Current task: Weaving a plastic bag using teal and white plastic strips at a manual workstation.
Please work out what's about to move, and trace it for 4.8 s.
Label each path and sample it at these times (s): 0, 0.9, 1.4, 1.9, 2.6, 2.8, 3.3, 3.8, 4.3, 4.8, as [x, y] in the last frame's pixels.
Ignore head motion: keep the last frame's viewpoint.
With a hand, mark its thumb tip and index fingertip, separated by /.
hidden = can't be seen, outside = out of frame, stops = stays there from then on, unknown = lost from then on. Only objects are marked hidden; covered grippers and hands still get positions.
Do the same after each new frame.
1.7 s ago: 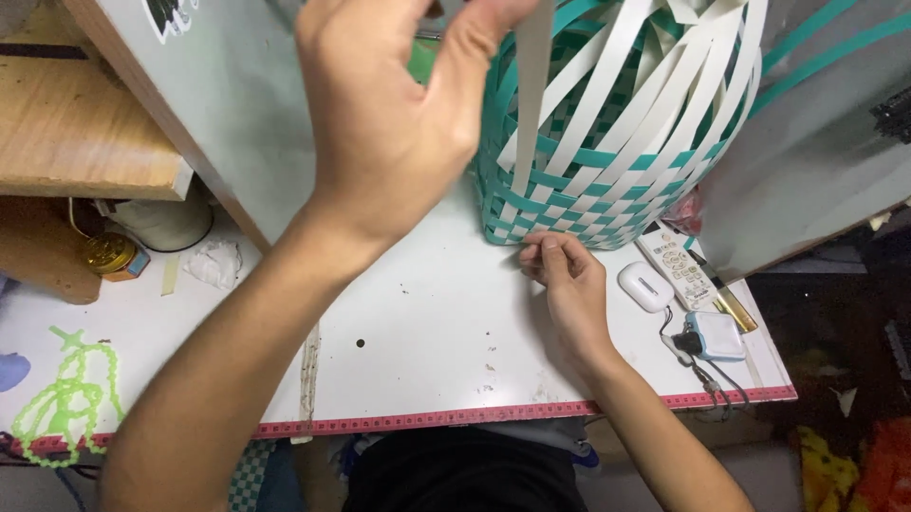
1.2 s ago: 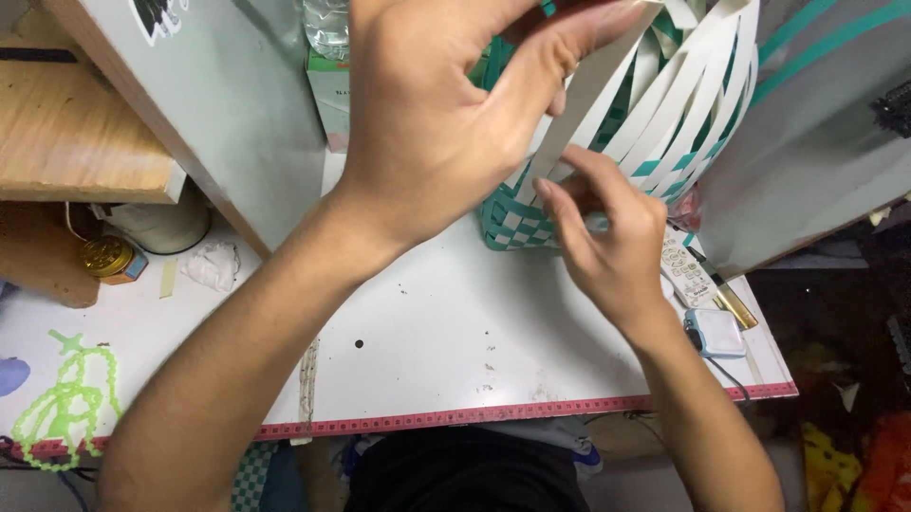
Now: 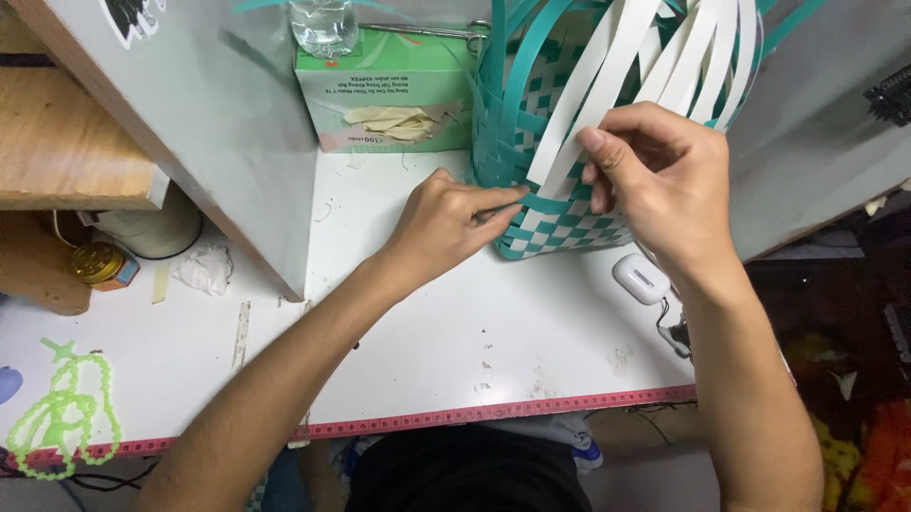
teal and white woven plastic bag: [598, 121] [597, 112] [596, 114] [603, 112] [606, 131] [608, 134] [596, 136] stops
left hand: [516, 210]/[525, 193] [513, 215]/[521, 198] [529, 218]/[525, 220] [550, 216]/[547, 221] [553, 229]/[545, 227] [557, 232]/[543, 219] [556, 238]/[549, 235] [531, 284]/[532, 226] [459, 211]/[463, 220] [472, 234]/[507, 223]
right hand: [581, 130]/[586, 143] [571, 131]/[566, 142] [562, 141]/[557, 156] [569, 138]/[565, 155] [692, 181]/[708, 169] [647, 193]/[723, 145] [626, 200]/[708, 150] [633, 208]/[699, 167] [646, 203]/[706, 167] [646, 203]/[704, 171]

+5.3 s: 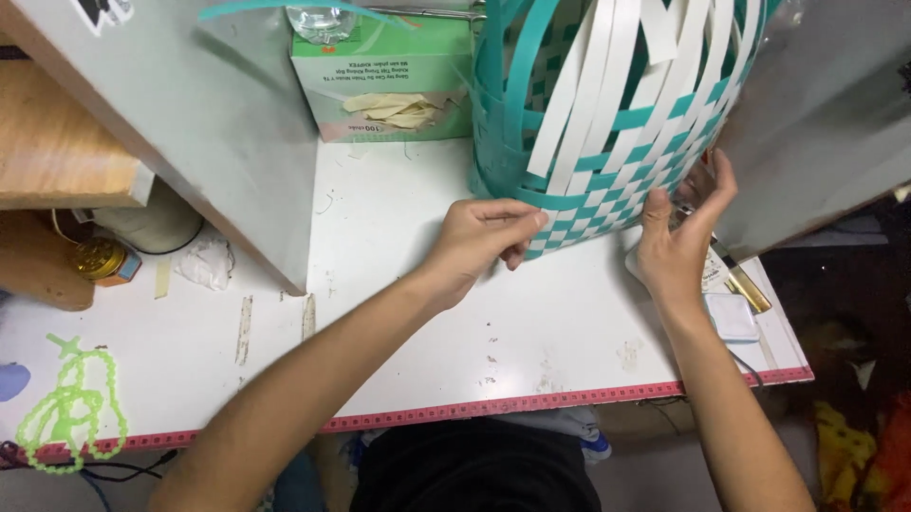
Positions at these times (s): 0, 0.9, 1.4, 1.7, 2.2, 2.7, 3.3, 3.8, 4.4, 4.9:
left hand: [543, 222]/[546, 215] [556, 228]/[538, 236] [568, 231]/[570, 236] [562, 224]/[560, 231] [545, 224]/[533, 229] [524, 228]/[526, 253] [518, 222]/[519, 209] [511, 221]/[513, 223] [530, 238]/[525, 225] [523, 232]/[514, 227]
right hand: [658, 178]/[724, 146] [649, 195]/[700, 155] [647, 182]/[706, 149] [635, 188]/[700, 146] [550, 240]/[558, 216] [546, 233]/[559, 221] [559, 218]/[565, 224] [556, 219]/[561, 225] [554, 225]/[563, 230] [570, 221]/[592, 209]

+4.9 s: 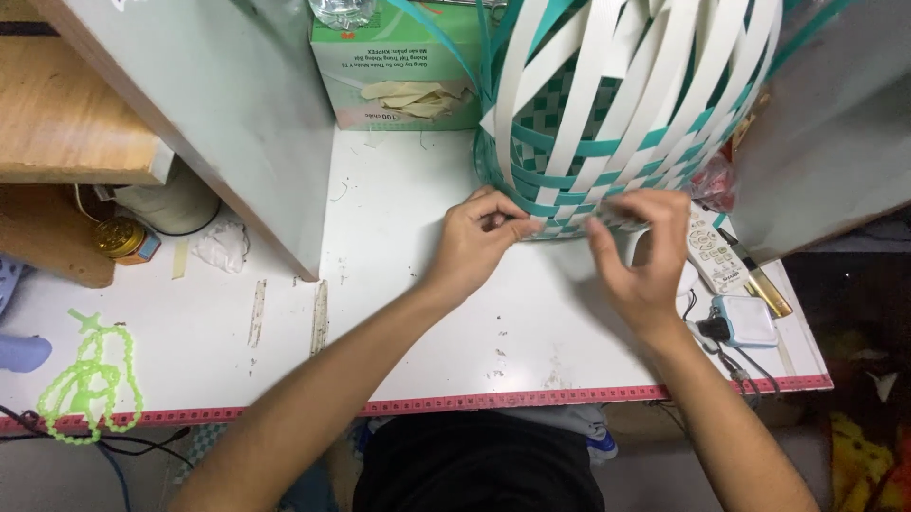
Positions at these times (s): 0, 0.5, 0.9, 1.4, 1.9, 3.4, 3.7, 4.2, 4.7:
teal and white woven plastic bag: [612, 114] [607, 116] [617, 117] [624, 122] [611, 127] [549, 132] [543, 134] [538, 125] [492, 109]
left hand: [539, 226]/[529, 221] [547, 229]/[543, 224] [552, 243]/[555, 237] [530, 232]/[535, 234] [524, 244]/[524, 238] [489, 304]/[471, 322] [492, 299]/[468, 325] [496, 254]/[474, 250] [425, 206]/[419, 226]
right hand: [587, 216]/[610, 204] [602, 212]/[642, 188] [546, 195]/[589, 160] [578, 172]/[621, 194] [567, 177]/[610, 195] [537, 206]/[559, 225] [555, 244]/[624, 227] [528, 263]/[632, 132] [521, 208]/[601, 105]

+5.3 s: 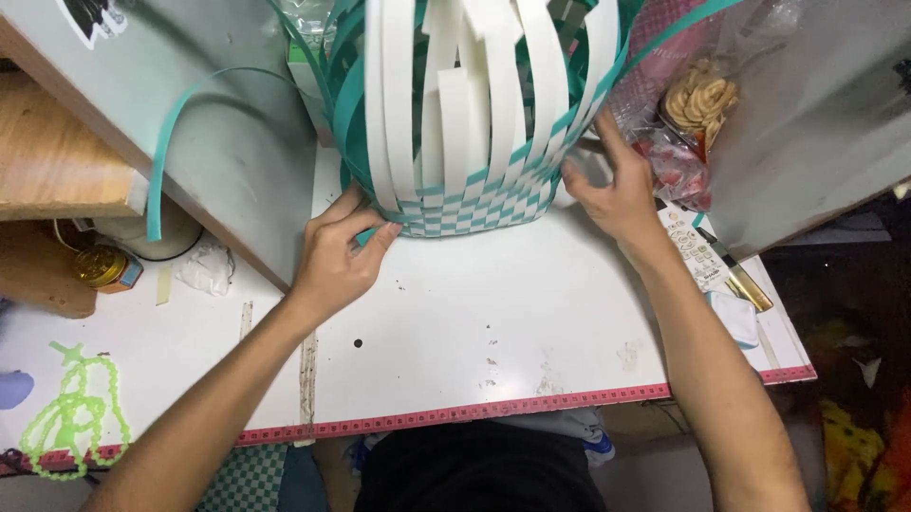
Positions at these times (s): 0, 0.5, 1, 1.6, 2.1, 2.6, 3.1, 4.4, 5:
teal and white woven plastic bag: [470, 117] [480, 119] [498, 118] [534, 137] [465, 130] [474, 144] [463, 151] [488, 157] [536, 139]
left hand: [394, 222]/[387, 243] [408, 241]/[407, 257] [422, 273]/[416, 287] [437, 293]/[432, 306] [415, 265]/[395, 304] [419, 290]/[386, 316] [399, 301]/[391, 316] [409, 360]/[373, 382] [489, 272]/[466, 266]
right hand: [559, 163]/[585, 95] [547, 171]/[566, 99] [559, 154]/[569, 141] [567, 169]/[575, 149] [569, 161]/[591, 89] [591, 111]/[590, 115] [576, 88]/[591, 121] [612, 72]/[634, 113] [571, 245]/[658, 127]

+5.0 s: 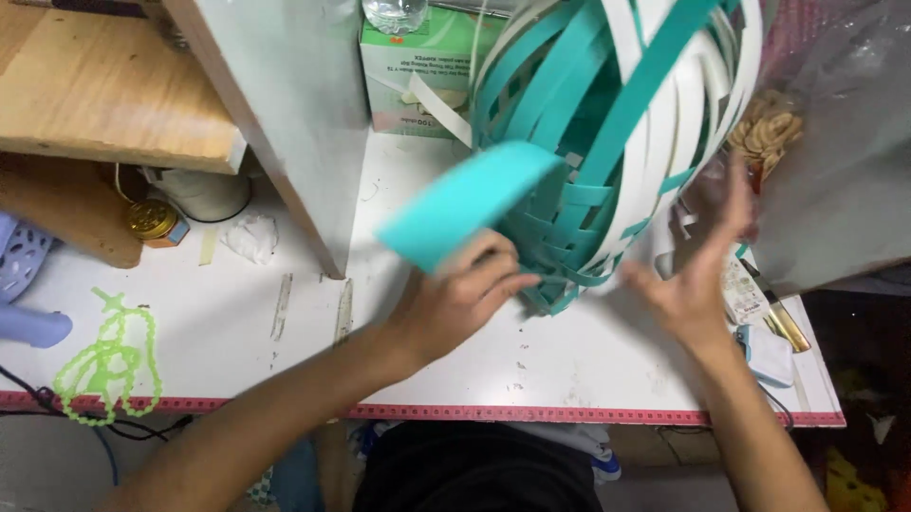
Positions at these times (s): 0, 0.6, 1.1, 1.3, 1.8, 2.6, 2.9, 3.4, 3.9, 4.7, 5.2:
teal and white woven plastic bag: [605, 156] [619, 143] [628, 142] [628, 142] [609, 139] [593, 132] [599, 132] [599, 130] [605, 128] [628, 140] [639, 134]
left hand: [535, 282]/[512, 273] [565, 233]/[525, 228] [551, 223]/[525, 218] [540, 230]/[519, 220] [545, 224]/[563, 225] [536, 218]/[532, 191] [534, 209]/[531, 194] [530, 220]/[528, 194] [515, 208]/[495, 223] [532, 241]/[524, 241] [532, 272]/[532, 251]
right hand: [625, 267]/[735, 161] [579, 256]/[716, 158] [606, 265]/[648, 205] [607, 271]/[634, 214] [586, 272]/[644, 168] [620, 243]/[643, 193] [593, 252]/[585, 226] [600, 244]/[605, 212] [659, 226]/[665, 195] [634, 243]/[641, 226] [552, 260]/[569, 246]

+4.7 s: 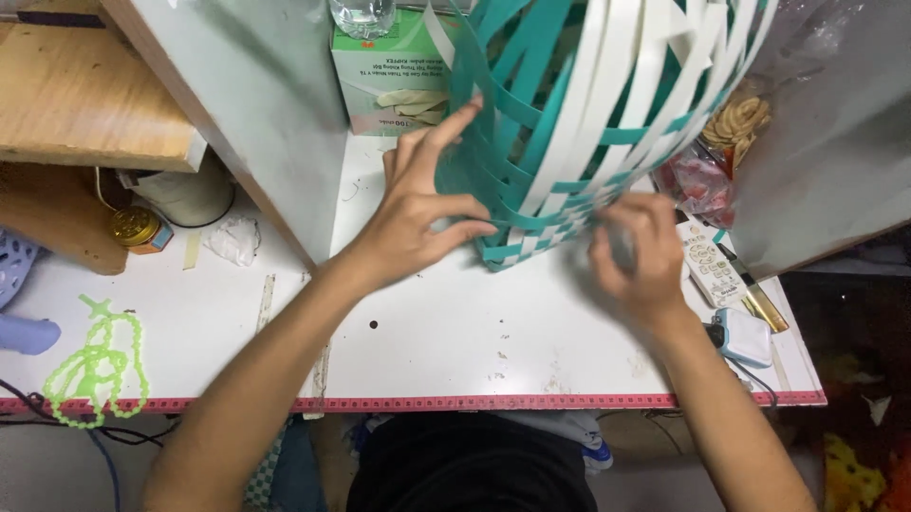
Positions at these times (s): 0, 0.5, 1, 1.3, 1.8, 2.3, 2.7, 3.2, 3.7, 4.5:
teal and white woven plastic bag: [584, 125] [595, 119] [603, 117] [611, 122] [609, 115] [607, 117] [612, 117] [617, 113] [624, 110] [629, 110]
left hand: [498, 229]/[491, 228] [501, 259]/[501, 238] [467, 202]/[442, 206] [455, 182]/[443, 184] [497, 220]/[473, 194] [546, 237]/[556, 222] [543, 232]/[559, 224] [533, 229]/[563, 214] [529, 227]/[558, 207] [517, 202]/[562, 196]
right hand: [601, 227]/[607, 210] [521, 246]/[537, 232] [573, 216]/[587, 235] [612, 201]/[621, 240] [626, 201]/[631, 232] [614, 241]/[599, 221] [604, 225]/[617, 233] [602, 216]/[606, 225] [565, 219]/[573, 221] [566, 206]/[589, 202]

